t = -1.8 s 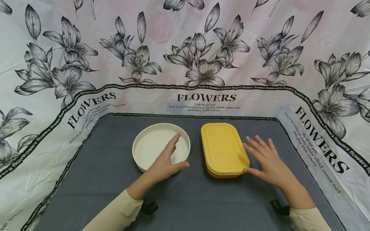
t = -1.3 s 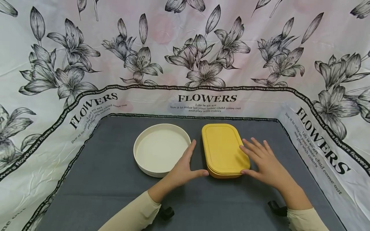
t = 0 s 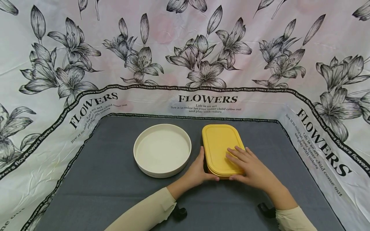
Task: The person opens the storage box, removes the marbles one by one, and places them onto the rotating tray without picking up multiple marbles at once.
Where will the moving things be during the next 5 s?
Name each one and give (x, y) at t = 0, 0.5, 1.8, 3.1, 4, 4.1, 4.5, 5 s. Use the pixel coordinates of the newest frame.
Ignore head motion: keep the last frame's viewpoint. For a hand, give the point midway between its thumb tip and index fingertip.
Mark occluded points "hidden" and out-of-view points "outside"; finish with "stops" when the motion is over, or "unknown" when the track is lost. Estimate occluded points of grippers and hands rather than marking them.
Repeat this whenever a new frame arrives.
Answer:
yellow storage box lid: (225, 150) (225, 150) (223, 151) (224, 148) (228, 140) (228, 138) (231, 132) (241, 126)
right hand: (230, 166) (228, 169) (226, 172) (227, 170) (239, 155) (241, 152) (250, 143) (263, 137)

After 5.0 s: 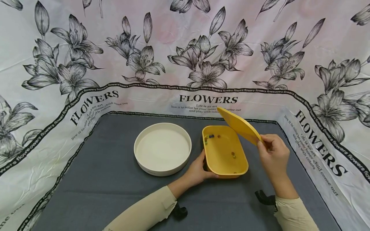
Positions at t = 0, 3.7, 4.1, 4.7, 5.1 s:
yellow storage box lid: (240, 126) hidden (267, 153) stops
left hand: (217, 159) (215, 159) (215, 159) (213, 158) (209, 152)

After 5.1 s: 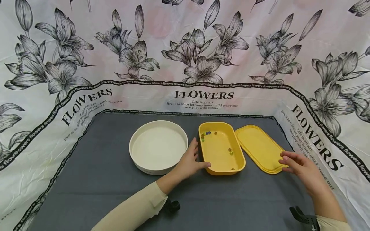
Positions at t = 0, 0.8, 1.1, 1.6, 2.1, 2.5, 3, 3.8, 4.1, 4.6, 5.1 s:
left hand: (206, 150) (198, 141) (187, 139) (163, 141) (145, 145) (137, 144) (136, 148) (136, 152) (136, 153) (138, 154) (140, 154)
right hand: (283, 155) (263, 134) (252, 129) (235, 127) (223, 127) (217, 127) (211, 130) (206, 139) stops

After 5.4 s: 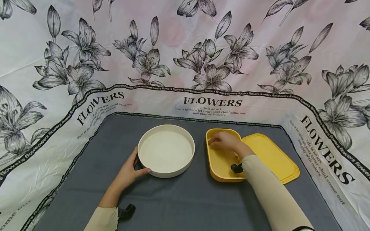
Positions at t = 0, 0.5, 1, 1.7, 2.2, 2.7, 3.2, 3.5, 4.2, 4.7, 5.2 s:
green glass marble: (210, 145) (213, 139) (208, 133) (190, 133) (179, 134) (173, 133) (166, 134) (163, 137) (160, 141) (174, 164) (174, 164)
right hand: (214, 144) (217, 137) (210, 133) (193, 133) (181, 133) (175, 133) (169, 132) (166, 135) (164, 138) (169, 132) (185, 127)

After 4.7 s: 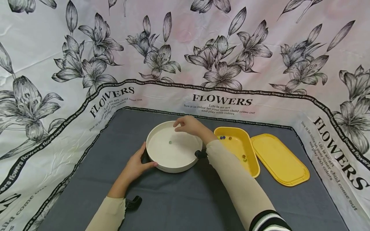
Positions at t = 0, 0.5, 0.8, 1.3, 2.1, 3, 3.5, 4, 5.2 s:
green glass marble: (218, 142) (218, 142) (218, 142) (218, 142) (218, 142) (219, 144) (219, 144) (219, 139) (206, 131)
right hand: (177, 128) (193, 124) (203, 124) (216, 127) (221, 139) (220, 144) (220, 145) (222, 139) (208, 130)

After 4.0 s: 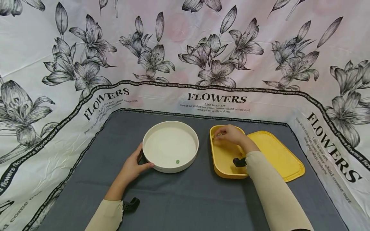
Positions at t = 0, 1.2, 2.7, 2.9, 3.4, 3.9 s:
green glass marble: (214, 138) (201, 130) (177, 129) (174, 128) (171, 128) (168, 132)
right hand: (218, 137) (203, 130) (180, 128) (177, 127) (174, 127) (171, 131)

